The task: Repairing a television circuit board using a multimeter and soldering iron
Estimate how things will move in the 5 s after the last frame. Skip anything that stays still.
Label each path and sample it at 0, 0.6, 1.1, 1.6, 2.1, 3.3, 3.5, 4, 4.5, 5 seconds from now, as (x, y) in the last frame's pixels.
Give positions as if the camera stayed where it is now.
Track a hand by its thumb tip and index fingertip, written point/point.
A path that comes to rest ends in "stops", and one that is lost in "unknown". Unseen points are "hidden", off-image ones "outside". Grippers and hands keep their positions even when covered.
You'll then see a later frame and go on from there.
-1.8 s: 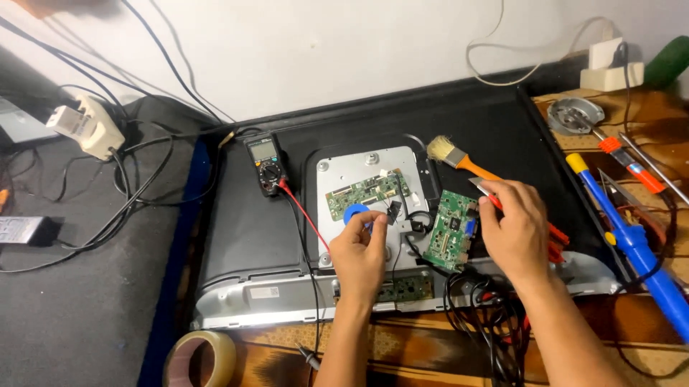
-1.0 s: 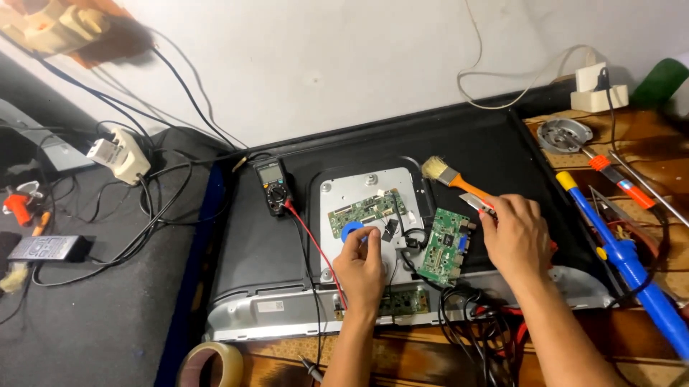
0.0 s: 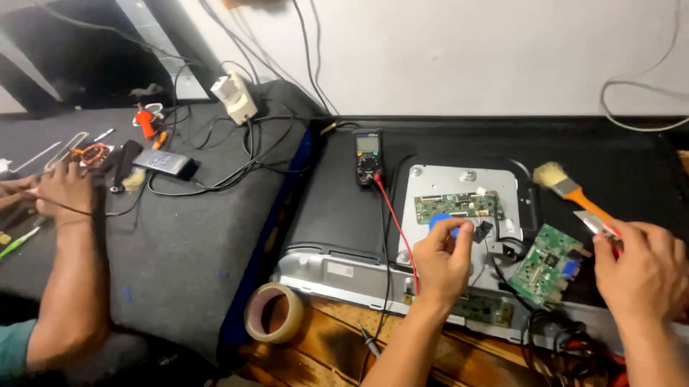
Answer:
red utility knife: (630, 247) (630, 255) (622, 251) (621, 252) (573, 256) (572, 253) (573, 253) (571, 253) (572, 252) (561, 255)
thin wire strand: (480, 258) (487, 251) (478, 256) (475, 260) (476, 257) (505, 275) (504, 274) (502, 271) (503, 270) (520, 262)
left hand: (465, 226)/(466, 226) (480, 232)/(481, 234) (466, 225)/(468, 228) (457, 226)/(458, 235) (490, 248)/(488, 256) (524, 271)/(520, 276) (522, 269)/(518, 274) (518, 266)/(516, 270) (520, 267)/(518, 268) (536, 262)/(538, 249)
right hand: (599, 236)/(606, 221) (597, 239)/(604, 224) (596, 236)/(597, 221) (607, 256)/(628, 237) (553, 260)/(572, 233) (542, 255)/(561, 237) (545, 255)/(563, 236) (545, 255)/(560, 235) (543, 255)/(561, 234) (532, 259)/(549, 239)

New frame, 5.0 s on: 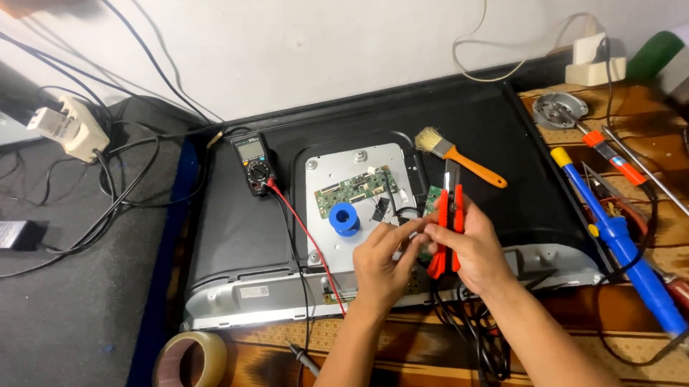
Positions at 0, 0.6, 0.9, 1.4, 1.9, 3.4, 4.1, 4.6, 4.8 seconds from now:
red utility knife: (448, 218) (457, 212) (461, 207) (466, 222) (496, 240) (485, 213) (476, 231) (518, 197) (517, 197)
thin wire strand: (413, 236) (394, 230) (378, 230) (376, 226) stops
left hand: (423, 234)/(421, 223) (399, 227)/(398, 229) (382, 229)/(380, 229) stops
right hand: (425, 228)/(436, 205) (433, 219)/(447, 197) (467, 202)/(469, 173) (485, 205)/(455, 169) (443, 226)/(443, 202) (453, 196)/(449, 179) (440, 215)/(437, 190) (491, 174)/(487, 163) (489, 175)/(485, 162)

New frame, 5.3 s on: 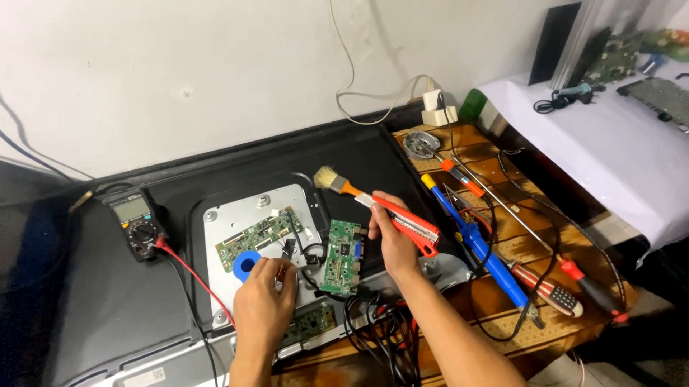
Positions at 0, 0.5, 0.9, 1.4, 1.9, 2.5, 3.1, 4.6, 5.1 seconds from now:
red utility knife: (402, 220) (400, 221) (399, 220) (400, 221) (396, 221) (405, 230) (367, 259) (367, 226) (361, 253)
right hand: (377, 204)/(374, 194) (376, 204)/(372, 194) (375, 204)/(371, 194) (374, 205)/(370, 194) (371, 207)/(366, 196) (386, 212)/(372, 197) (331, 259)/(322, 245) (373, 225)/(367, 209) (360, 250)/(349, 231)

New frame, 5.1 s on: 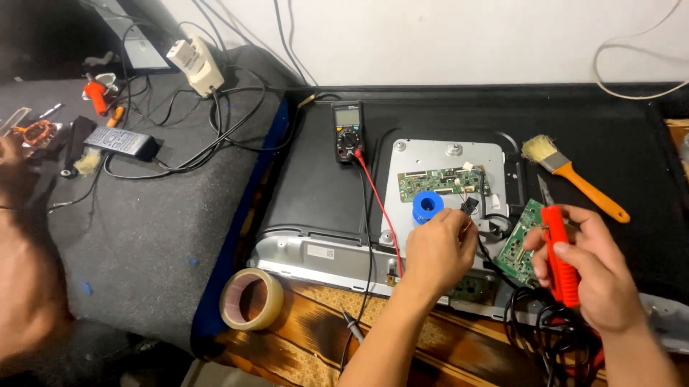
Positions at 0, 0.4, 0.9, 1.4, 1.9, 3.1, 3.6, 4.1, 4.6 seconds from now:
red utility knife: (558, 247) (552, 215) (566, 247) (563, 250) (567, 251) (556, 251) (562, 254) (565, 252) (559, 252)
left hand: (473, 227)/(463, 232) (472, 228)/(462, 233) (472, 233)/(465, 234) (470, 234)/(466, 234) (473, 235)/(465, 235) (471, 236)/(465, 237) (469, 236)/(463, 239) (473, 238)/(466, 239) (475, 241)/(468, 241)
right hand: (560, 244)/(552, 217) (535, 209)/(536, 190) (511, 222)/(503, 213) (500, 223)/(495, 218) (504, 222)/(498, 217) (500, 224)/(495, 219) (504, 222)/(501, 219) (504, 220)/(503, 214) (498, 223)/(499, 219)

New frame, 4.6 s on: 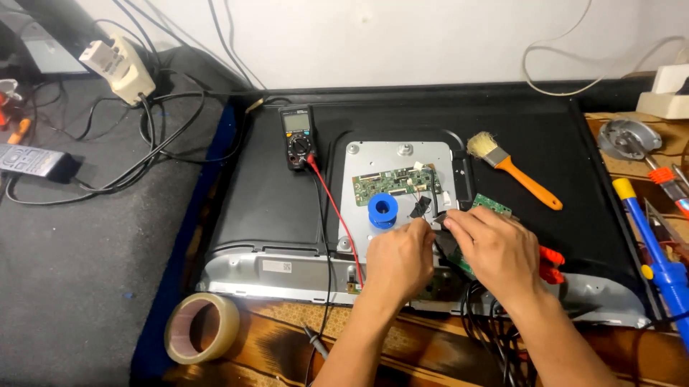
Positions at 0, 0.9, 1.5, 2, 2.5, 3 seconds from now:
red utility knife: (506, 244) (506, 242) (510, 238) (527, 207) (467, 226) hidden
thin wire strand: (424, 219) (430, 226) (426, 224) (442, 230) (441, 222) (449, 224)
left hand: (430, 240)/(423, 241) (427, 249)/(424, 247) (422, 245)/(420, 241) (443, 239)/(440, 233) (445, 234)/(443, 229) (438, 225)/(436, 221)
right hand: (449, 220)/(450, 216) (452, 218)/(451, 213) (457, 214)/(457, 208) (509, 195)/(517, 196) (461, 233)/(443, 207) (462, 221)/(457, 215)

